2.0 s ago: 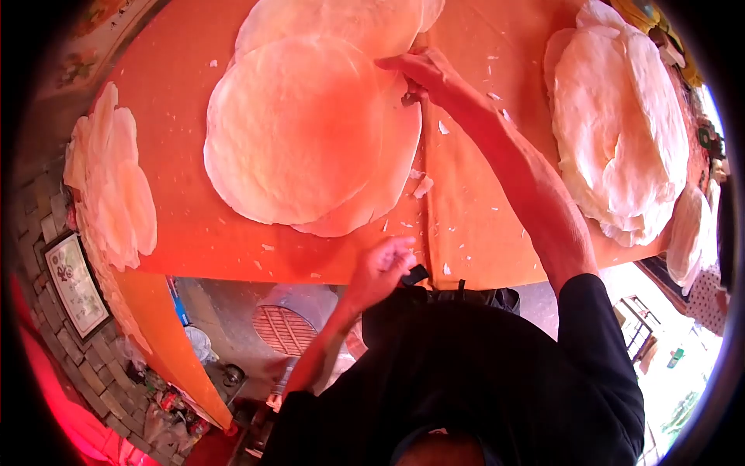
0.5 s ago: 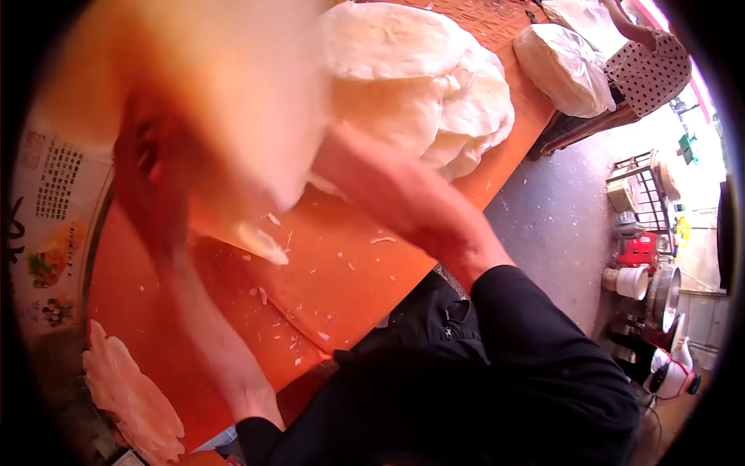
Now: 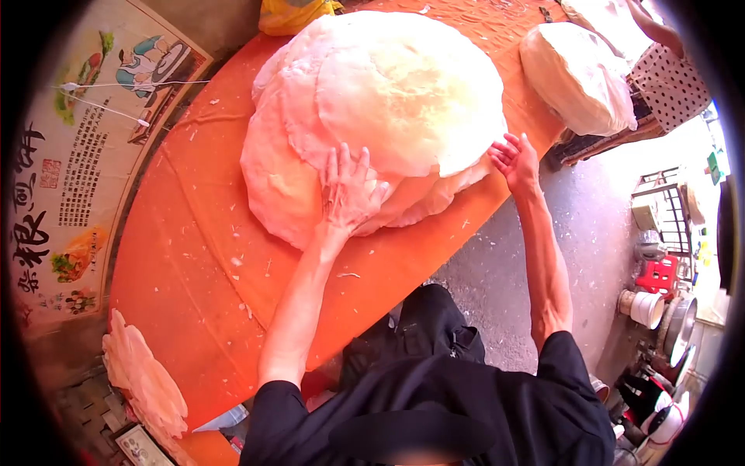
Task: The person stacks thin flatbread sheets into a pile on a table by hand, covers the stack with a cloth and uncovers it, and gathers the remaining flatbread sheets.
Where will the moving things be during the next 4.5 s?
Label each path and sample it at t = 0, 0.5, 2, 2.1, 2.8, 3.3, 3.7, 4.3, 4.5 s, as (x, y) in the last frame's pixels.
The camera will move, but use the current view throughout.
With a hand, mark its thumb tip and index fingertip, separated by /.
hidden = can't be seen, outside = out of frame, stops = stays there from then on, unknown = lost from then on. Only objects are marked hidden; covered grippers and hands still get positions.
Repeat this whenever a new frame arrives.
yellow patterned cloth: (297, 14) (297, 14) hidden outside outside outside (367, 112) (370, 130) (284, 61)
left hand: (381, 185)/(363, 150) (352, 196)/(336, 167) unknown
right hand: (518, 132)/(500, 133) (512, 161)/(507, 154) unknown

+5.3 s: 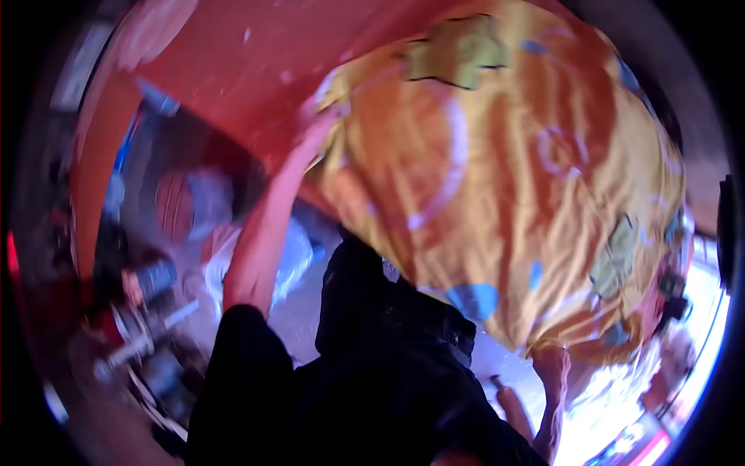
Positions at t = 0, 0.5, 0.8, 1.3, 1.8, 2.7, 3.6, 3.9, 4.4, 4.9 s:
yellow patterned cloth: (501, 175) (342, 12) stops
thin round flatbread sheet: hidden hidden hidden (171, 32) (171, 32) (175, 29) (117, 14) (134, 13) stops
left hand: (339, 107)/(337, 98) (244, 233)/(236, 220) (248, 276)/(244, 269) (220, 255)/(222, 256) (174, 214)/(176, 214) (134, 59)/(132, 62) (130, 54)/(132, 53) (127, 48)/(129, 47) (135, 28)/(137, 30) (119, 24)/(122, 22)
right hand: (538, 344)/(539, 350) (348, 187)/(346, 128) (340, 177)/(339, 130) (221, 94)/(222, 76) (183, 80)/(186, 59) (185, 20)/(198, 15) outside outside outside outside

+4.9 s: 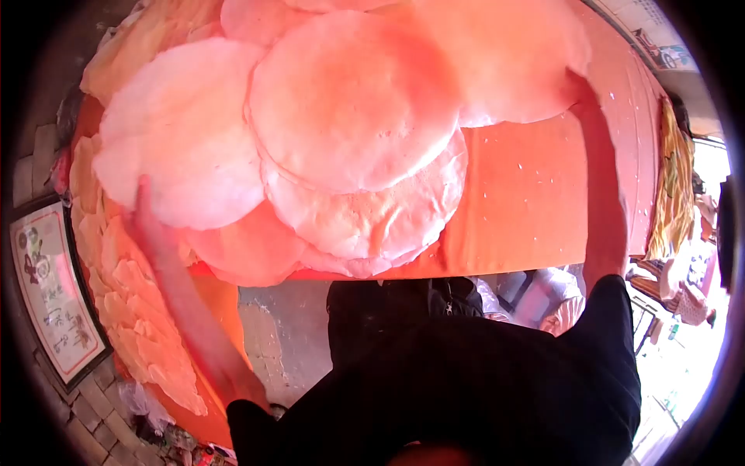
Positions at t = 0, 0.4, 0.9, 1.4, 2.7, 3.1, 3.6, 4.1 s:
thin round flatbread sheet: (184, 134) (170, 81) (369, 92) hidden hidden hidden hidden hidden
thin round flatbread sheet: (506, 56) (497, 72) (529, 67) (388, 92) hidden hidden hidden hidden
thin round flatbread sheet: hidden hidden (205, 125) (196, 122) (347, 121) (348, 138) (348, 138) hidden
thin round flatbread sheet: hidden hidden hidden (493, 55) (573, 46) (459, 78) (338, 130) (338, 130)
thin round flatbread sheet: (244, 247) (244, 247) (244, 247) (244, 247) (244, 247) (244, 247) (237, 224) (190, 285)
thin round flatbread sheet: (367, 216) (367, 216) (367, 216) (367, 216) (367, 216) (367, 216) (368, 230) (444, 277)
right hand: (564, 67)/(558, 67) (549, 95)/(545, 92) (629, 22)/(618, 11) (520, 71)/(524, 80) unknown

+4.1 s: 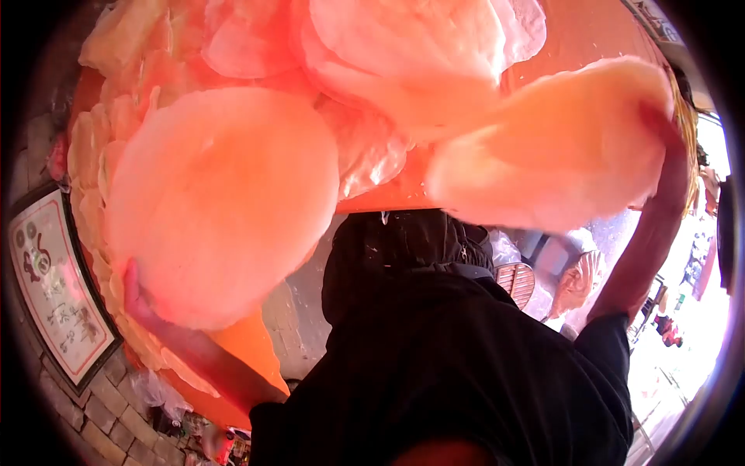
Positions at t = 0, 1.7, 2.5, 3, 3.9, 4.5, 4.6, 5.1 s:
thin round flatbread sheet: (547, 146) (387, 32) (378, 15) (378, 15) hidden hidden hidden hidden
thin round flatbread sheet: (367, 151) (328, 169) (282, 216) (179, 32) (307, 24) stops
thin round flatbread sheet: hidden hidden (512, 27) (622, 31) (400, 41) (410, 62) (413, 64) (413, 3)
left hand: (130, 270)/(139, 243) (271, 188)/(266, 186) (192, 249)/(171, 221) outside (442, 104)/(443, 74) (433, 109)/(427, 95) (417, 91)/(409, 88) (497, 17)/(486, 4)

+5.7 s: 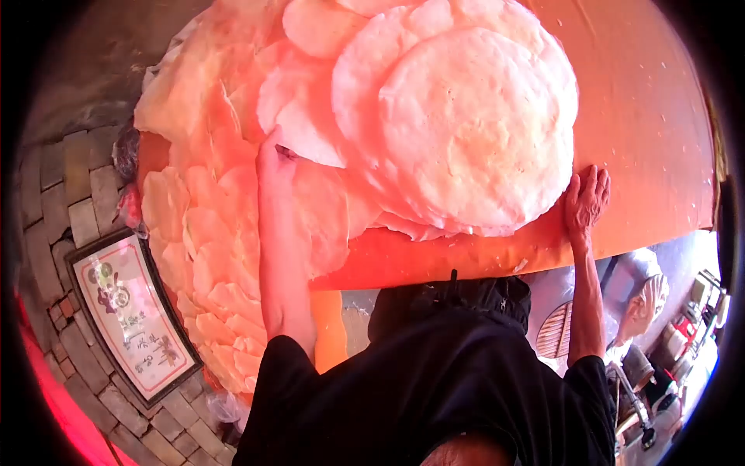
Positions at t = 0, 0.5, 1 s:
thin round flatbread sheet: (305, 111) (239, 77) (372, 77)
left hand: (279, 128)/(281, 129) (183, 41)/(185, 23) (257, 73)/(264, 51)

